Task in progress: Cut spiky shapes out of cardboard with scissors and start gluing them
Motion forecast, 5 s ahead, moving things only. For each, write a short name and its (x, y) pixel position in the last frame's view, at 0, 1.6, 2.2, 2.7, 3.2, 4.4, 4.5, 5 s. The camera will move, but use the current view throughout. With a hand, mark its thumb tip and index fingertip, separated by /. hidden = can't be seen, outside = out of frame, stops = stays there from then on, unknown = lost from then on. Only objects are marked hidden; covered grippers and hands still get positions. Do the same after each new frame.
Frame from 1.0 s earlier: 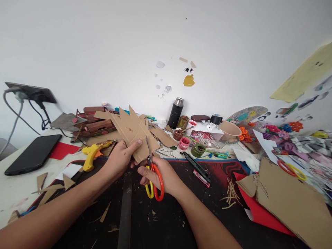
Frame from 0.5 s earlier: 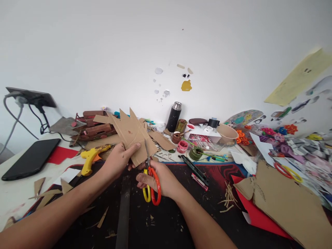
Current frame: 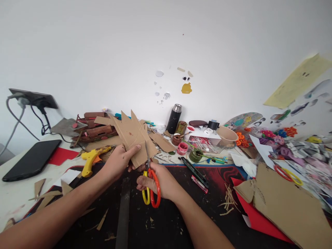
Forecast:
spiky crown-shaped cardboard piece: (135, 138) (135, 138) (136, 133) (138, 130) (138, 133) stops
scissors with orange and yellow handles: (150, 174) hidden (155, 171) (156, 169) (155, 170) stops
left hand: (145, 147)/(140, 153) (144, 146)/(140, 156) (146, 147)/(148, 149) (167, 176)/(164, 168) (164, 175)/(161, 173) stops

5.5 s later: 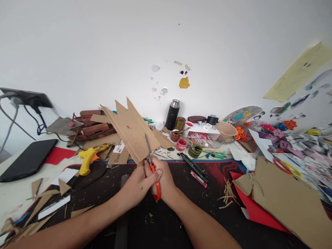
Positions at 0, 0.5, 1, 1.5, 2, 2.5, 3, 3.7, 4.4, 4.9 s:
spiky crown-shaped cardboard piece: (133, 130) (133, 130) (133, 131) (141, 126) (133, 129) (105, 113) (132, 129) (148, 137) (112, 104) (130, 113)
scissors with orange and yellow handles: (153, 168) (152, 168) (152, 168) (156, 164) (152, 166) (146, 172) (160, 158) (165, 154) (146, 168) (145, 172)
left hand: (161, 170)/(156, 171) (161, 169)/(156, 171) (160, 169)/(157, 168) (156, 159)/(161, 159) (137, 133)/(134, 144) (106, 115)/(107, 116) (130, 127)/(132, 130) (144, 140)/(142, 144) (113, 117)/(108, 116) (117, 118)/(116, 119)
right hand: (143, 163)/(146, 169) (143, 163)/(146, 170) (142, 164)/(146, 170) (146, 157)/(150, 165) (138, 162)/(143, 168) (131, 169)/(136, 174) (152, 147)/(151, 156) (154, 147)/(156, 154) (139, 169)/(134, 168) (131, 171)/(132, 172)

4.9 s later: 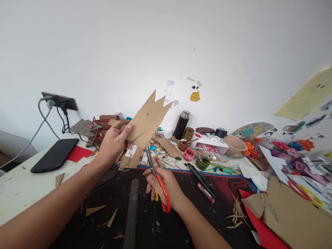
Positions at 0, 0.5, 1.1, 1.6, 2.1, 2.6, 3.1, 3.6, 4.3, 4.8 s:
spiky crown-shaped cardboard piece: (146, 121) (150, 125) (150, 125) (150, 125) (149, 126) (150, 128) (149, 127) (149, 128) (149, 126) (150, 125)
left hand: (136, 126)/(134, 125) (143, 130)/(137, 131) (141, 131)/(136, 132) (141, 131)/(136, 132) (143, 133)/(135, 133) (144, 134)/(140, 135) (146, 135)/(142, 137) stops
right hand: (143, 176)/(142, 177) (148, 169)/(145, 174) (147, 170)/(145, 175) (147, 170)/(144, 173) (148, 169)/(148, 174) (148, 169)/(151, 178) (150, 168)/(152, 177) (150, 169)/(154, 178) (147, 170)/(149, 175) (144, 176)/(147, 173)

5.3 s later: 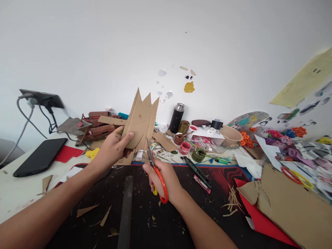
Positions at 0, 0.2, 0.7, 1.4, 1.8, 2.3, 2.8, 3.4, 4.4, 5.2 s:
right hand: (143, 165)/(147, 174) (144, 164)/(151, 176) (146, 167)/(150, 176) (145, 167)/(149, 176) (142, 168)/(148, 177) (138, 170)/(143, 172) (141, 166)/(145, 171) (143, 165)/(151, 177) (142, 166)/(146, 175) (135, 177)/(140, 170)

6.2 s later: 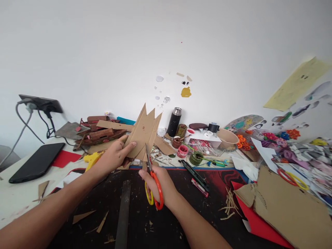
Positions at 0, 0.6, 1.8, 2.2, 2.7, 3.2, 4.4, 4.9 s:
right hand: (137, 170)/(144, 180) (135, 172)/(143, 181) (136, 174)/(143, 180) (135, 173)/(140, 178) (137, 172)/(139, 176) (135, 176)/(138, 174) (136, 170)/(140, 176) (140, 167)/(144, 177)

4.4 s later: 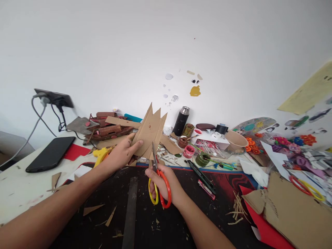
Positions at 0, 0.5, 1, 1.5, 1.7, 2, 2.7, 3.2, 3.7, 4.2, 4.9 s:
spiky crown-shaped cardboard piece: (149, 133) (150, 132) (163, 126) (161, 126) (160, 126) (159, 126) (147, 125) (143, 128) (145, 134) (146, 135) (150, 133)
scissors with orange and yellow handles: (157, 174) (158, 172) (165, 169) (163, 172) (163, 172) (162, 172) (158, 172) (154, 174) (156, 173) (158, 174) (160, 171)
left hand: (148, 144)/(145, 139) (146, 138)/(143, 141) (173, 184)/(169, 170) (172, 181)/(164, 172) (171, 180)/(165, 174) (171, 179)/(165, 175) (142, 128)/(146, 130) (145, 133)/(144, 133) (149, 137)/(145, 139) (151, 138)/(148, 138) (147, 133)/(148, 135)
right hand: (145, 168)/(147, 174) (148, 165)/(151, 175) (157, 161)/(155, 169) (156, 164)/(153, 170) (155, 164)/(154, 171) (155, 164)/(154, 173) (148, 168)/(152, 175) (141, 177)/(143, 173) (143, 172)/(144, 174) (144, 171)/(147, 175) (147, 167)/(154, 176)

